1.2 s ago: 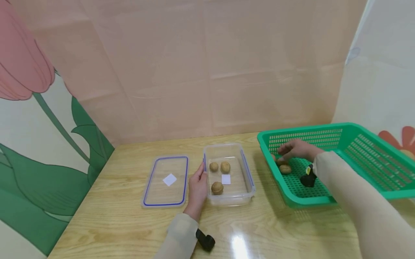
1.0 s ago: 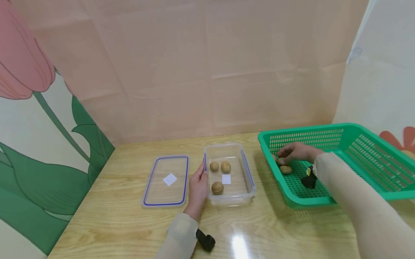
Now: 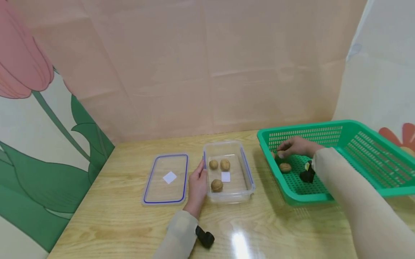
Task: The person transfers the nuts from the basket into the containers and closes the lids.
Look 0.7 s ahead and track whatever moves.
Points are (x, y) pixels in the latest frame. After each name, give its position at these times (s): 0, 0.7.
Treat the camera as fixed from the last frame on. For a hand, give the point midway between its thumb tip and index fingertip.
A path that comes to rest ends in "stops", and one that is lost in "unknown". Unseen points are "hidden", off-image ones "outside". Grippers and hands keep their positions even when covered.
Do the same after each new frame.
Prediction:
walnut: (281, 154) (277, 139)
right hand: (285, 153) (283, 139)

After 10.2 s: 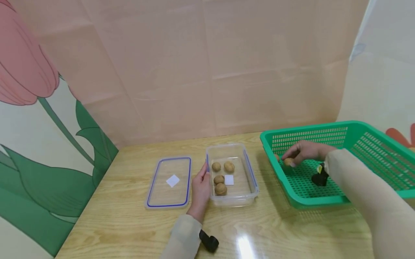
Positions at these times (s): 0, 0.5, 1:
walnut: (289, 162) (287, 153) (285, 145)
right hand: (295, 162) (293, 153) (290, 145)

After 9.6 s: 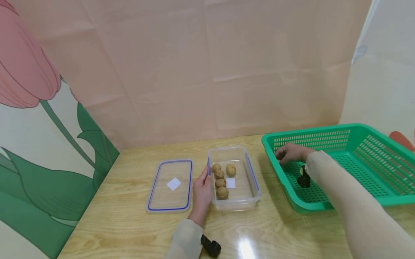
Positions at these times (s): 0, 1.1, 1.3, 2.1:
walnut: (279, 158) (281, 150) (281, 145) (272, 139)
right hand: (284, 164) (287, 149) (287, 145) (278, 138)

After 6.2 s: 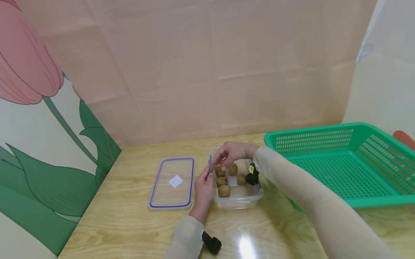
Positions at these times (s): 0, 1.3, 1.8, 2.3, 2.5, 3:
clear lid with blue rim: (172, 183) (172, 183) (172, 183) (173, 184) (172, 184) (166, 175)
left hand: (218, 168) (162, 168) (159, 175) (160, 178) (160, 178) (152, 165)
right hand: (225, 167) (198, 163) (202, 172) (203, 174) (203, 175) (200, 171)

